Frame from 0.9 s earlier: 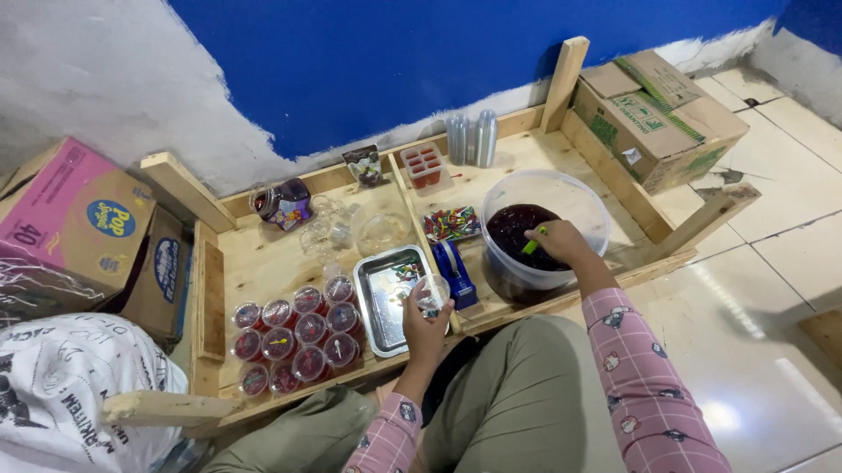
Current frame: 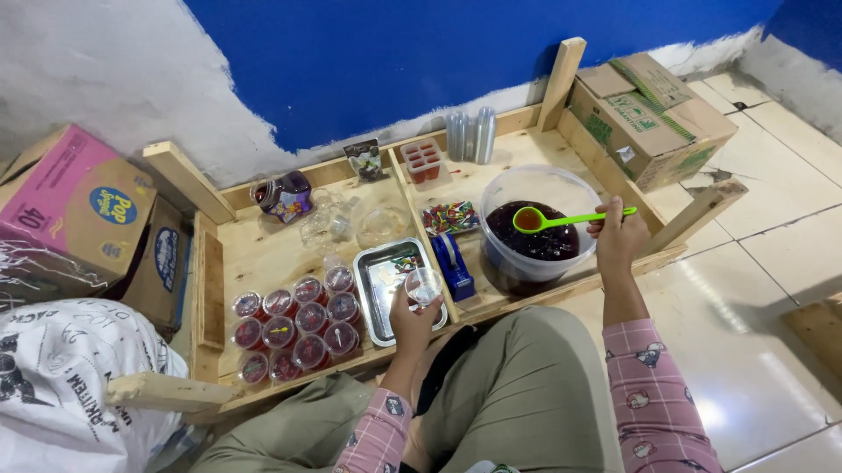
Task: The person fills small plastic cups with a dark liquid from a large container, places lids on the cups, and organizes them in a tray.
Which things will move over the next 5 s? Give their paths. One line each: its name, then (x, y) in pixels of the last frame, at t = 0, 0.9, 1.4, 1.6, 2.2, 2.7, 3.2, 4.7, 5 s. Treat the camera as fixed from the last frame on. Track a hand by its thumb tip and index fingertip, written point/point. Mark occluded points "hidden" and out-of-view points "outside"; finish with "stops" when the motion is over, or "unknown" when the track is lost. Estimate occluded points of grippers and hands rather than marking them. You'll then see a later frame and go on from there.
green plastic ladle: (568, 219) (435, 262) (412, 273) (409, 271) (410, 287) (527, 212) (535, 237) (470, 247) (441, 261)
small clear plastic cup: (421, 286) (389, 299) (385, 299) (385, 299) (387, 294) stops
left hand: (444, 299)/(411, 275) (412, 304)/(379, 281) (407, 302)/(373, 280) (406, 302)/(371, 280) (408, 301)/(374, 278) (415, 300)/(381, 279) stops
right hand: (619, 199)/(598, 213) (477, 236)/(463, 253) (442, 266)/(434, 275) (437, 275)/(430, 280) (427, 306)/(433, 299) (572, 216)/(558, 219) (536, 228)/(549, 231) (524, 214)/(509, 234) (486, 235)/(475, 253)

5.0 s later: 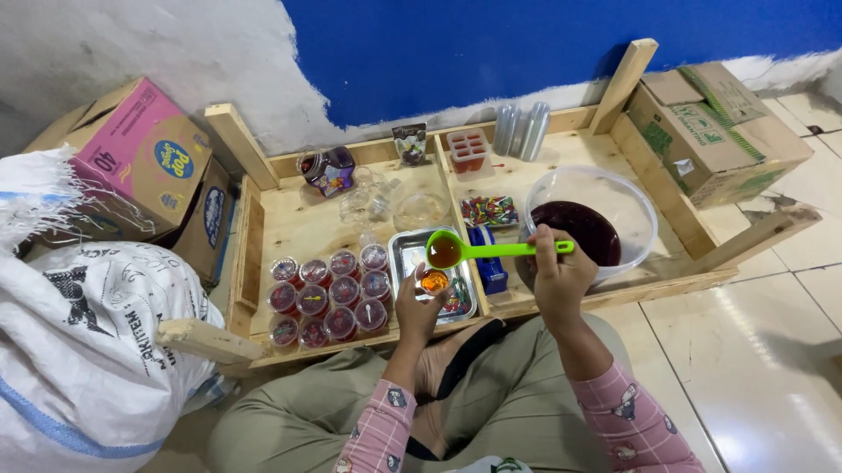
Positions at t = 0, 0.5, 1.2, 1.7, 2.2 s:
green plastic ladle: (493, 250) (479, 258) (458, 274) (492, 257) (604, 215)
right hand: (543, 229)/(529, 245) (518, 248)/(507, 259) (472, 302)/(473, 300) (547, 244)/(531, 258) (648, 217)/(631, 224)

